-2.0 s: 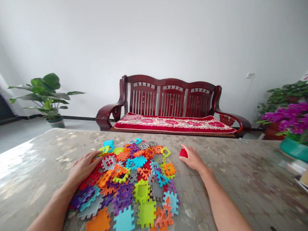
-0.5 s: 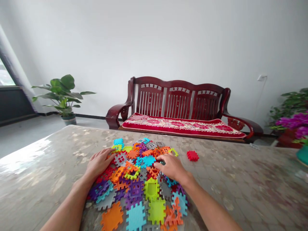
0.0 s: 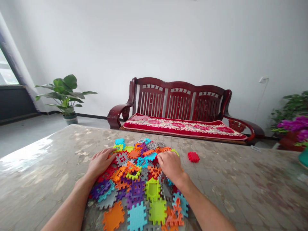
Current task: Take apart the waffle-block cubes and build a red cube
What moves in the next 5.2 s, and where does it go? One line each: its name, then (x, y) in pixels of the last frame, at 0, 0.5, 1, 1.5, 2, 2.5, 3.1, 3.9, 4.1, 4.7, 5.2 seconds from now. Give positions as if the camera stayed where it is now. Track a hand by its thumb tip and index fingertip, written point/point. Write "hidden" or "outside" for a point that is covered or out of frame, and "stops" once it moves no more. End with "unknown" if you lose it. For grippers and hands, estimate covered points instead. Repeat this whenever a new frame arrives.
red solid waffle tile: hidden (176, 160) (176, 161) (194, 155) (193, 155) (193, 154) (194, 155) (192, 155) stops
right hand: (160, 156)/(159, 161) (182, 159)/(177, 157) (178, 163)/(176, 156) (194, 155)/(200, 149) (190, 158)/(198, 148) (189, 155)/(197, 146) (197, 163)/(194, 147) (196, 162)/(186, 149) (194, 161)/(184, 150) (176, 158)/(168, 147) (162, 156)/(153, 152)

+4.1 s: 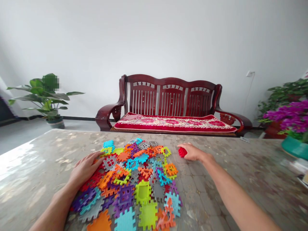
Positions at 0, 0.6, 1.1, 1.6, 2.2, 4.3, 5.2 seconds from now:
red lattice waffle tile: hidden hidden hidden hidden (168, 164) (181, 165) (185, 150)
right hand: (187, 157)/(177, 147) (168, 157)/(160, 146) (153, 156)/(145, 152) (161, 156)/(157, 151) (165, 168)/(163, 158) (186, 165)/(178, 157) (187, 154)/(183, 143)

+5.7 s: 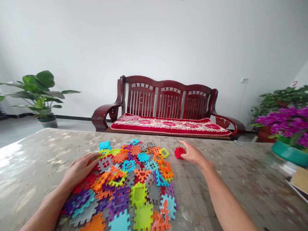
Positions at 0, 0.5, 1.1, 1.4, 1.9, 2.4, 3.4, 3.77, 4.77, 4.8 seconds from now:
red open-frame waffle tile: hidden hidden hidden hidden hidden hidden hidden (145, 153) (158, 156) (158, 156)
right hand: (183, 155)/(178, 141) (184, 159)/(174, 144) (181, 159)/(171, 145) (182, 158)/(171, 146) (165, 155)/(157, 148) (144, 162)/(135, 159) (142, 161)/(139, 163) (143, 156)/(140, 153) (158, 159)/(160, 152) (158, 159)/(160, 153)

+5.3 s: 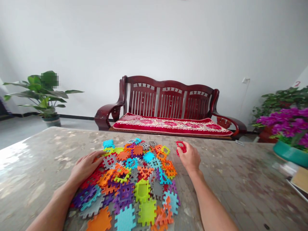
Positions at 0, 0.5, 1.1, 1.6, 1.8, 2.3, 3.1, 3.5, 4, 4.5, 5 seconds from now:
lime solid waffle tile: (147, 212) (147, 212) (147, 212) (147, 212) (147, 212) (147, 212) (146, 183) (147, 180) (148, 178) stops
lime open-frame waffle tile: (142, 190) (142, 190) (142, 190) (142, 190) (142, 190) (142, 190) (146, 168) (150, 164) stops
light blue solid waffle tile: (125, 218) (125, 218) (125, 218) (125, 218) (125, 218) (125, 218) (125, 218) (125, 218) (125, 214) (131, 192) (131, 192)
right hand: (179, 147)/(182, 143) (181, 150)/(186, 145) (180, 154)/(189, 144) (180, 153)/(189, 144) (179, 154)/(189, 144) (175, 156)/(172, 148) (144, 174)/(144, 158) (148, 166)/(148, 155) outside/(109, 204) (160, 159)/(158, 152) (165, 163)/(163, 156)

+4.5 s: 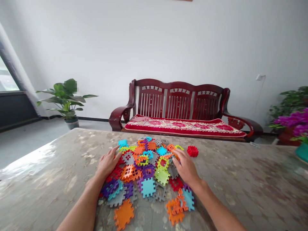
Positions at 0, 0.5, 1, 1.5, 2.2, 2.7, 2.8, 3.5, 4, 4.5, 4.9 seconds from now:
orange triangular waffle tile: (180, 203) (180, 203) (180, 203) (180, 203) (180, 203) (178, 204) (179, 200) (187, 195) (191, 191) hidden hidden
orange window waffle tile: (175, 212) (175, 212) (175, 212) (175, 212) (175, 212) (175, 212) (174, 210) (177, 196) (180, 203) stops
left hand: (120, 152)/(120, 147) (123, 154)/(126, 152) stops
right hand: (173, 158)/(170, 152) (177, 162)/(174, 156) (177, 163)/(174, 157) (178, 162)/(174, 157) (172, 171)/(172, 161) (170, 203)/(171, 165) (172, 218)/(172, 171) (176, 179)/(172, 164) (181, 167)/(175, 159) (164, 172)/(159, 157) (170, 165)/(161, 157)

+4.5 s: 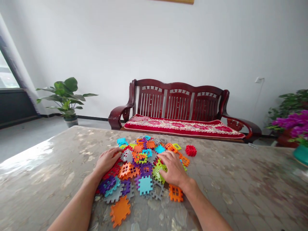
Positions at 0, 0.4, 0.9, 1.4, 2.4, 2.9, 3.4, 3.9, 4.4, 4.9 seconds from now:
red waffle tile: hidden (160, 161) (159, 161) (169, 156) (172, 159) (172, 159) (172, 160) (172, 159) (191, 146) (190, 147)
lime open-frame waffle tile: (160, 162) hidden hidden hidden (178, 177) stops
lime solid waffle tile: hidden hidden (172, 183) (174, 190) stops
right hand: (162, 170)/(157, 156) (167, 164)/(159, 155) (163, 162)/(157, 161) (173, 151)/(169, 149) (174, 155)/(172, 151) (174, 164)/(176, 160) (179, 166)/(175, 160) (170, 164)/(172, 154) (189, 146)/(192, 142) (188, 146)/(193, 142)

